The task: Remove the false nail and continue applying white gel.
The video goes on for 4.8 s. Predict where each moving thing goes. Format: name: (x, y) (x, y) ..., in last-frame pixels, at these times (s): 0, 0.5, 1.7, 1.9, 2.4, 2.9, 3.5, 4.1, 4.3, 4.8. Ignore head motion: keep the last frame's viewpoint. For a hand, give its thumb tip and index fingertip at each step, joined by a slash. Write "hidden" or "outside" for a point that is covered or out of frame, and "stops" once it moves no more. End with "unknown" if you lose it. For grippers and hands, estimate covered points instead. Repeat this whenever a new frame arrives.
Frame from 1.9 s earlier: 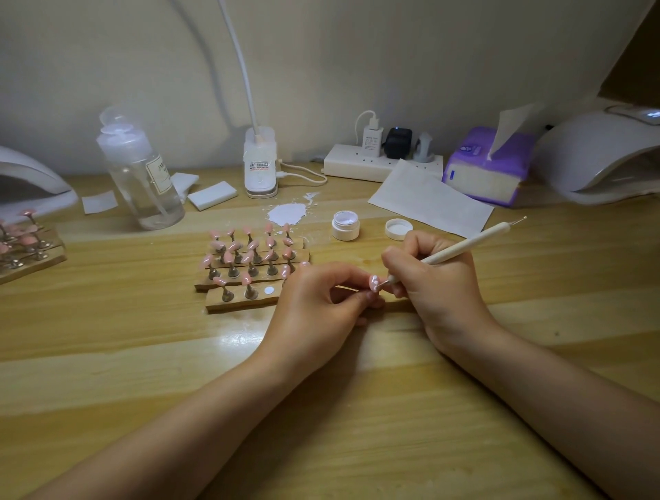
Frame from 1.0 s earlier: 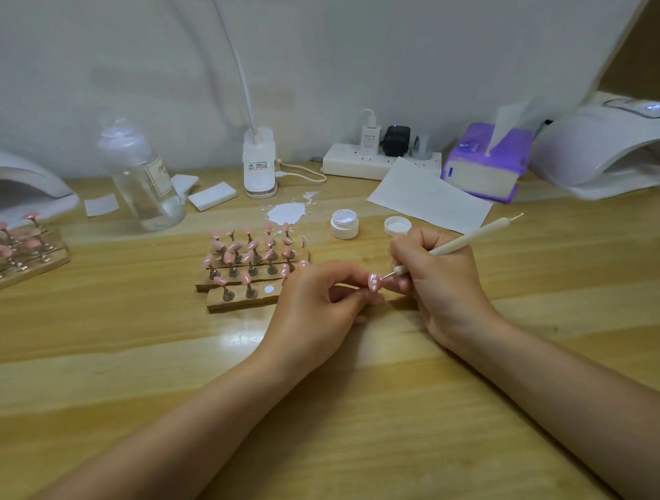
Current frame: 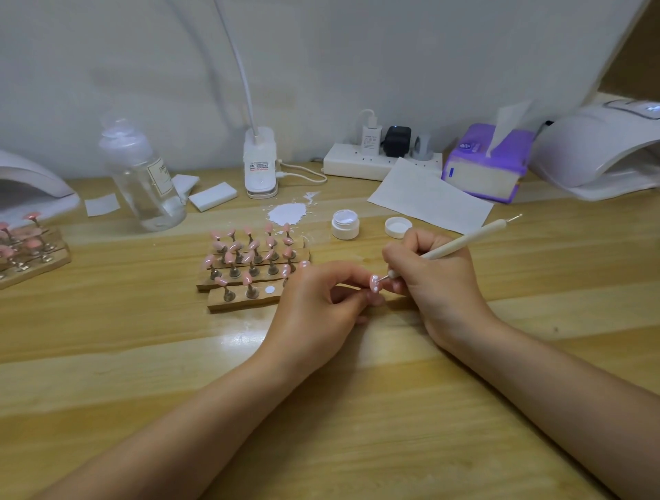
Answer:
right hand: (377, 255)/(409, 268) (380, 251)/(409, 265) (378, 247)/(405, 259) (378, 246)/(406, 259) (387, 241)/(416, 260) (379, 252)/(408, 266) stops

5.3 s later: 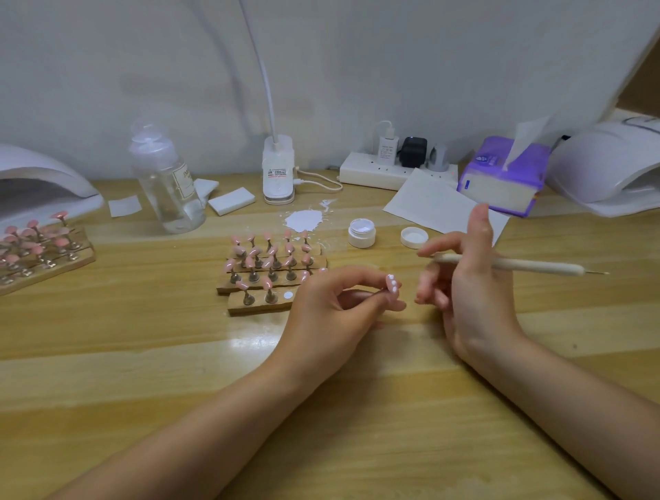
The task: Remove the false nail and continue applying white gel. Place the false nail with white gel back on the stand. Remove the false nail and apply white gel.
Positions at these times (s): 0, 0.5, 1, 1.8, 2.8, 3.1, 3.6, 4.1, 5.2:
white dotting pen: (513, 265) (457, 294) (464, 292) (344, 287) (369, 266) (382, 259) (377, 258) (459, 221) (428, 187)
pink false nail on metal holder: (393, 285) (383, 267) (383, 256) (292, 269) (290, 282) stops
pink false nail on metal holder: (268, 287) (268, 287) (268, 287) (268, 287) hidden hidden (269, 292) (374, 348) (396, 280)
left hand: (397, 294)/(403, 293) (392, 282)/(400, 264) (381, 282)/(389, 257) (274, 294)/(280, 256) (283, 278)/(281, 280) (281, 276)/(285, 281) (282, 290)/(278, 293) (375, 348)/(405, 323) (413, 291)/(417, 296)
right hand: (483, 199)/(420, 252) (375, 286)/(413, 253) (374, 266)/(418, 243) (283, 276)/(301, 254) (322, 245)/(329, 237) (336, 235)/(339, 246) (339, 235)/(337, 259) (418, 174)/(383, 208) (376, 164)/(393, 201)

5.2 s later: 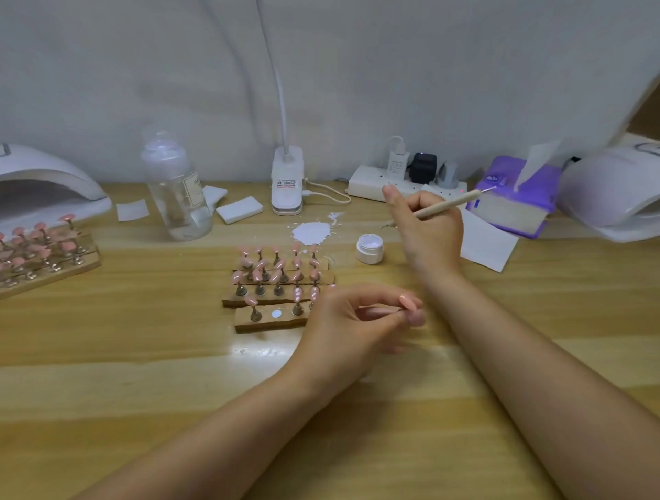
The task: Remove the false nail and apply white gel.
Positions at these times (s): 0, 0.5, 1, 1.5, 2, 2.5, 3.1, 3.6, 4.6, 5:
white dotting pen: (440, 207) (412, 218) (411, 219) (533, 229) (506, 281) (503, 279) stops
left hand: (424, 314)/(429, 321) (414, 306)/(426, 304) (408, 306)/(421, 312) (407, 307)/(424, 311) (408, 313)/(453, 316) (404, 316)/(452, 322) (403, 315)/(450, 323) (405, 316)/(450, 320) (406, 316)/(451, 322) (413, 313)/(453, 318)
right hand: (388, 182)/(404, 219) (363, 210)/(394, 232) (364, 208)/(394, 232) (447, 186)/(456, 220) (417, 267)/(453, 291) (417, 273)/(450, 292) (414, 274)/(442, 293) (415, 274)/(446, 290) (413, 273)/(444, 290) (420, 268)/(454, 290)

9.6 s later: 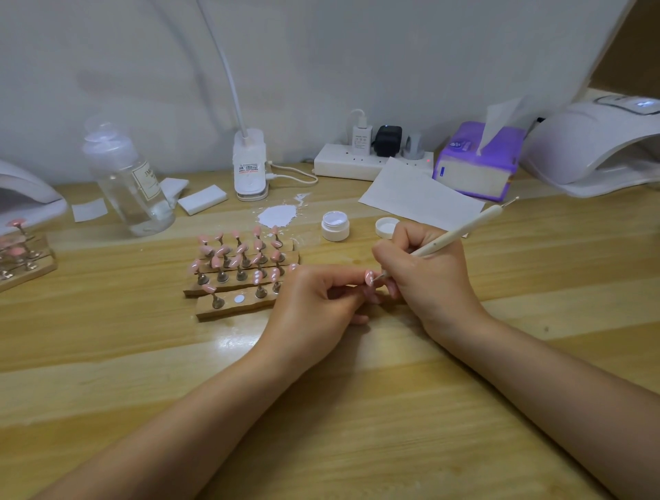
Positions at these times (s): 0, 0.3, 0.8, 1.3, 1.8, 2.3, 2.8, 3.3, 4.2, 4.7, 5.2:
white dotting pen: (447, 239) (447, 239) (449, 239) (451, 249) (442, 247) (442, 247) (442, 247) (442, 247) (442, 247) (480, 247) (415, 279)
pink false nail on metal holder: (369, 278) (369, 278) (369, 278) (361, 269) (361, 269) (361, 270) (361, 270) (361, 271) (362, 271) (365, 270) (350, 253)
left hand: (367, 288)/(402, 292) (373, 287)/(405, 291) (377, 285)/(403, 286) (374, 273)/(389, 272) (373, 276)/(391, 270) (374, 276)/(391, 274) (374, 277)/(394, 274) (373, 276)/(393, 276) (374, 276)/(394, 277) (374, 274)/(387, 273) (361, 262)/(378, 262)
right hand: (369, 251)/(400, 263) (370, 252)/(400, 267) (371, 246)/(401, 260) (362, 236)/(394, 238) (364, 251)/(398, 256) (363, 254)/(396, 256) (360, 259)/(396, 257) (363, 258)/(395, 258) (367, 258)/(397, 259) (412, 188)/(405, 233) (339, 262)/(370, 236)

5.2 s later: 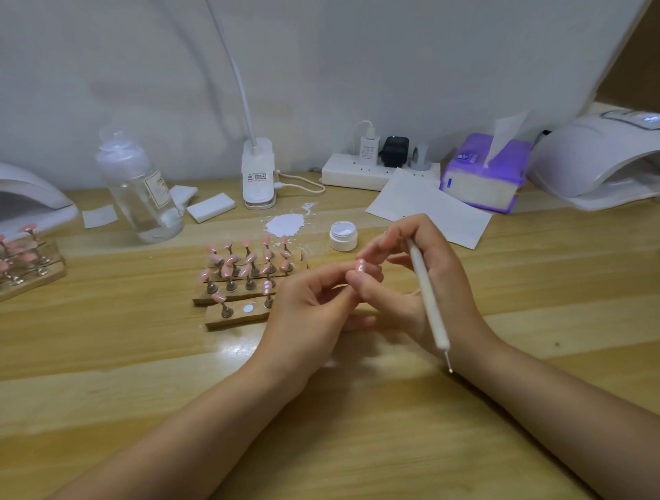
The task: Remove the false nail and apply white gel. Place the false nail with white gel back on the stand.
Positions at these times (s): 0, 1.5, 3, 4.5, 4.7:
white dotting pen: (427, 294) (409, 297) (295, 319) (432, 120) (436, 140)
pink false nail on metal holder: (361, 266) (343, 262) (240, 293) stops
pink false nail on metal holder: (221, 300) (221, 300) (221, 301) (412, 257) (397, 269)
left hand: (372, 274)/(389, 275) (232, 308)/(198, 289) (228, 313)/(233, 302) (422, 266)/(432, 262) (409, 278)/(415, 271)
right hand: (350, 275)/(382, 250) (334, 272)/(365, 254) (227, 300)/(249, 283) (440, 94)/(447, 88) (427, 121)/(462, 125)

